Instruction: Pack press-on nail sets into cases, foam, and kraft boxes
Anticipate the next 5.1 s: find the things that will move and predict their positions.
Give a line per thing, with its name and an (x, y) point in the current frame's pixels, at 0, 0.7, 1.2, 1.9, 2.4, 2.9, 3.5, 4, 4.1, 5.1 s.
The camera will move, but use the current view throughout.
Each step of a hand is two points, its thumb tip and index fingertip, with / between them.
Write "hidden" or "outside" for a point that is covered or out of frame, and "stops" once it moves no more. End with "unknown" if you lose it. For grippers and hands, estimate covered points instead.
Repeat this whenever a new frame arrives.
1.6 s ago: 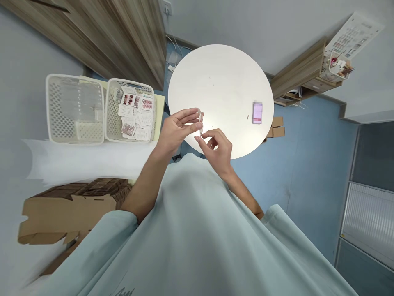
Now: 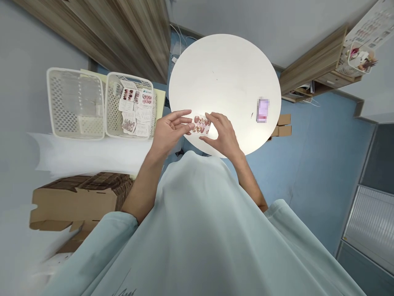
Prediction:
card of pink press-on nails: (199, 125) (190, 131) stops
clear hinged plastic case: hidden hidden hidden hidden hidden (71, 116) (157, 132) (206, 139) (210, 141) (208, 144)
left hand: (197, 125)/(192, 112) (186, 133)/(182, 126) (152, 136)/(150, 128) (92, 110)/(78, 105) (92, 117)/(82, 112) (82, 113)/(80, 115) (147, 131)/(150, 126) (204, 138)/(202, 129) (213, 141)/(210, 128) (211, 147)/(205, 129)
right hand: (199, 135)/(200, 112) (191, 139)/(190, 125) (179, 138)/(178, 118) (141, 141)/(139, 119) (147, 142)/(147, 123) (151, 144)/(150, 124) (162, 145)/(153, 121) (205, 148)/(202, 124) (209, 150)/(206, 125) (209, 158)/(209, 138)

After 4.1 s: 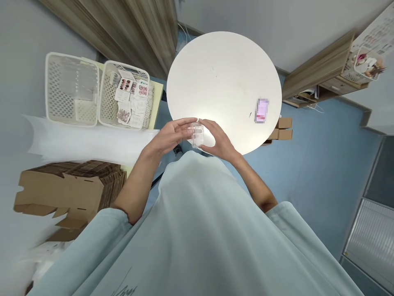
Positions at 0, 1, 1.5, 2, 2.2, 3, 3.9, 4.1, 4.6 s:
clear hinged plastic case: (198, 134) (196, 137) (186, 130) (180, 131) (163, 133) (146, 142) (192, 123) stops
left hand: (197, 131)/(199, 120) (198, 140)/(195, 122) (178, 133)/(180, 114) (175, 138)/(176, 117) (158, 141)/(158, 125) (142, 150)/(138, 136) (186, 123)/(187, 117) (186, 122)/(189, 115) (185, 120)/(187, 111)
right hand: (197, 144)/(195, 117) (195, 151)/(199, 132) (194, 132)/(197, 131) (184, 122)/(185, 125) (184, 120)/(187, 119) (190, 130)/(191, 126) (198, 123)/(201, 121) (196, 128)/(197, 125) (195, 130)/(194, 126)

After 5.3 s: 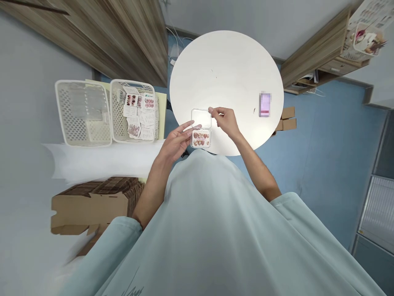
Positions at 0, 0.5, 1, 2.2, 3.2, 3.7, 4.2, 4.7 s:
left hand: (194, 130)/(194, 121) (191, 128)/(194, 121) (194, 126)/(195, 114) (196, 137)/(189, 124) (194, 142)/(193, 135) (154, 161)/(154, 155) (126, 179)/(126, 174) (124, 181)/(126, 176)
right hand: (207, 105)/(209, 115) (209, 116)/(207, 116) (207, 142)/(215, 139) (206, 139)/(214, 136) unknown

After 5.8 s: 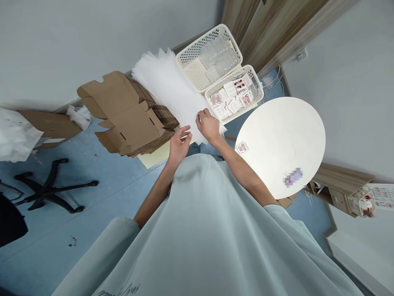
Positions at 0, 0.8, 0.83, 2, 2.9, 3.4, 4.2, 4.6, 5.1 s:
card of pink press-on nails: (243, 147) (243, 147) (243, 147) (243, 147) (251, 166) (249, 167) hidden hidden hidden
clear hinged plastic case: (243, 147) (243, 147) (243, 147) (243, 147) (251, 166) (249, 167) stops
white foam wrapping sheet: (176, 95) (252, 140) (255, 142) (273, 145) (275, 152) (275, 154) (276, 152) (272, 149) (270, 150)
left hand: (192, 132)/(190, 126) (268, 145)/(262, 142) (272, 147)/(265, 144) (254, 149)/(254, 145) (244, 167)/(252, 161) (242, 168)/(251, 162) (249, 163)/(247, 160) (245, 160)/(242, 161) (244, 160)/(242, 160)
right hand: (198, 116)/(199, 117) (272, 168)/(266, 165) (273, 170)/(266, 167) (258, 166)/(254, 166) (255, 169)/(262, 165) (251, 179)/(251, 180) (246, 168)/(243, 168) (244, 167)/(242, 168) (248, 167)/(246, 170)

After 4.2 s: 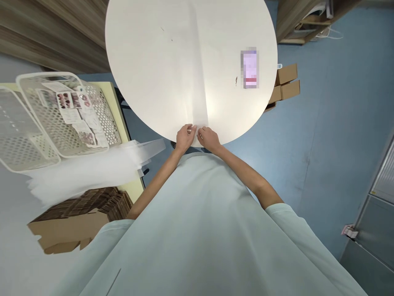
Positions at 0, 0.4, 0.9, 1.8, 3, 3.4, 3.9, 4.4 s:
white foam wrapping sheet: (195, 79) (190, 83) (191, 85) (193, 86) (186, 81) (184, 81) (189, 91) (194, 97)
left hand: (194, 127)/(193, 125) (191, 128)/(192, 130) (191, 128)/(191, 130) (206, 141)/(204, 126) (191, 120)/(189, 119) (196, 112)/(193, 104) (202, 131)/(199, 118) (197, 127)/(194, 115)
right hand: (198, 134)/(198, 136) (196, 135)/(199, 136) (202, 128)/(205, 132) unknown

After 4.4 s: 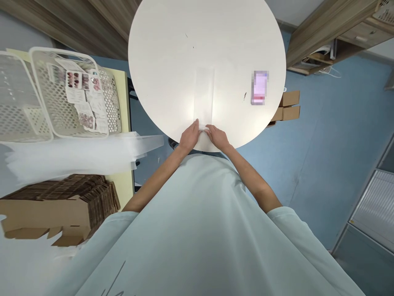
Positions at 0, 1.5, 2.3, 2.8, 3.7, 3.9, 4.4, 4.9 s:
white foam wrapping sheet: (204, 103) (206, 109) (206, 103) (206, 122) (207, 119) (206, 122) (206, 125) (209, 117)
left hand: (200, 131)/(199, 119) (202, 132)/(205, 120) (202, 120)/(207, 108) (201, 139)/(206, 130) (204, 127)/(206, 115) (205, 131)/(205, 118) (202, 130)/(206, 120) (208, 120)/(211, 105)
right hand: (205, 130)/(204, 126) (207, 132)/(206, 126) (207, 119)/(206, 109) (209, 139)/(207, 129) (211, 124)/(206, 115) (208, 130)/(205, 120) (207, 131)/(206, 124) (211, 117)/(211, 106)

